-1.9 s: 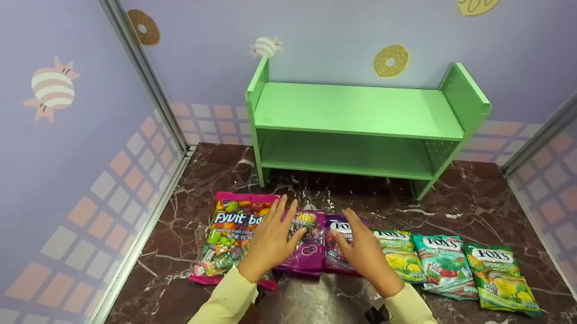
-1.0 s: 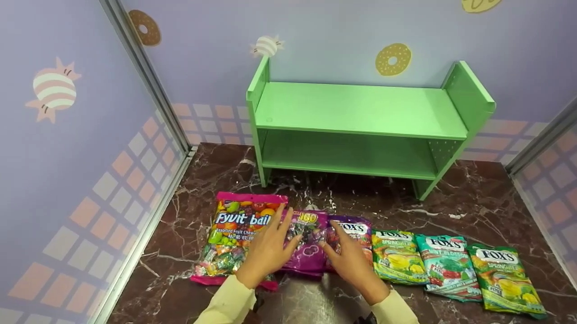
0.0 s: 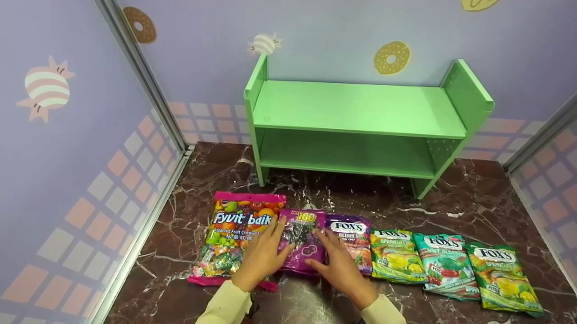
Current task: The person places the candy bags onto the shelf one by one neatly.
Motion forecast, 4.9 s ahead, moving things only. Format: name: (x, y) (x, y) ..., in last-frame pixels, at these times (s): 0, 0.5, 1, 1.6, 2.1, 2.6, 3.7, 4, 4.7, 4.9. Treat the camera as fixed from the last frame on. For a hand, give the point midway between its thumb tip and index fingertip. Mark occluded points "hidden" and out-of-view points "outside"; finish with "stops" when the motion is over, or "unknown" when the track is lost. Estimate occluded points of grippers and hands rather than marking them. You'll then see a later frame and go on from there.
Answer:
purple Lot 100 candy bag: (301, 241) (301, 241) (301, 241) (301, 240) (301, 240) (301, 240) (301, 234) (303, 230) (309, 223) (310, 221)
left hand: (287, 226) (285, 228) (285, 228) (288, 231) (286, 230) (286, 227) (286, 220) (287, 218) (288, 215) (288, 213)
right hand: (307, 240) (306, 240) (309, 239) (309, 239) (309, 237) (309, 236) (312, 227) (315, 223) (320, 217) (321, 216)

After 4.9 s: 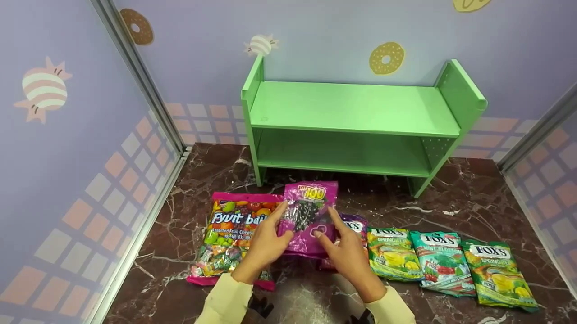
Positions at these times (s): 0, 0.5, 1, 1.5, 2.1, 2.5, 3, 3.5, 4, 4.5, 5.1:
purple Lot 100 candy bag: (307, 220) (311, 212) (315, 207) (319, 199) (325, 191) (329, 184) (332, 176) (335, 166) (338, 158) (340, 153) (339, 145)
left hand: (286, 212) (289, 206) (293, 200) (296, 194) (302, 187) (304, 181) (307, 173) (310, 163) (314, 155) (315, 149) (315, 137)
right hand: (319, 214) (323, 209) (327, 203) (331, 196) (338, 188) (342, 181) (345, 174) (348, 163) (351, 156) (352, 149) (353, 140)

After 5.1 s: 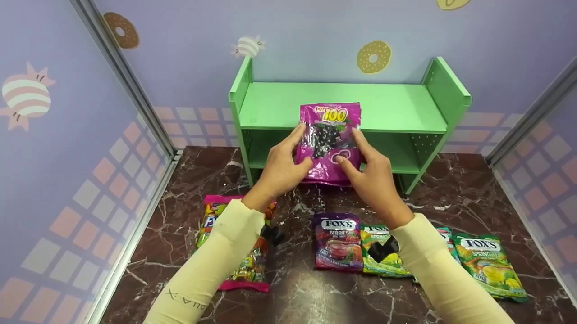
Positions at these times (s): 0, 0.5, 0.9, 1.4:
purple Lot 100 candy bag: (328, 144) (328, 135) (332, 127) (334, 120)
left hand: (304, 137) (305, 129) (309, 120) (312, 113)
right hand: (341, 139) (341, 130) (345, 122) (347, 112)

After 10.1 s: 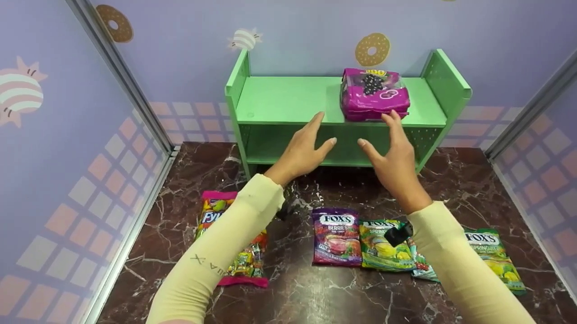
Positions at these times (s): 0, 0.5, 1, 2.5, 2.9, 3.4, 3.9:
right hand: (368, 124) (357, 133) (346, 142) (320, 164) (313, 171) (305, 179) (297, 189)

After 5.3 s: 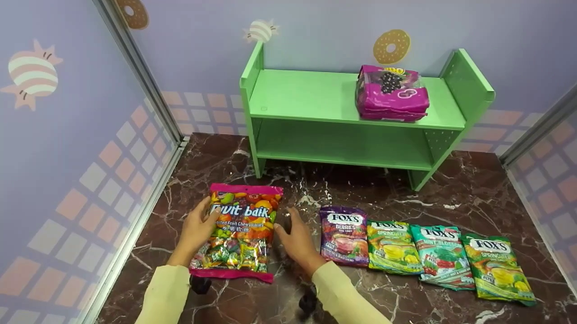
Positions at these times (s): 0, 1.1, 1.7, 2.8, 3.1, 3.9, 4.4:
large pink fruit chews bag: (239, 230) (239, 230) (239, 230) (241, 228) (242, 227) (249, 223) (254, 219)
left hand: (212, 198) (203, 215) (207, 217) (214, 215) (215, 215) (222, 209) (227, 205)
right hand: (279, 211) (268, 225) (264, 224) (262, 218) (263, 217) (269, 213) (274, 209)

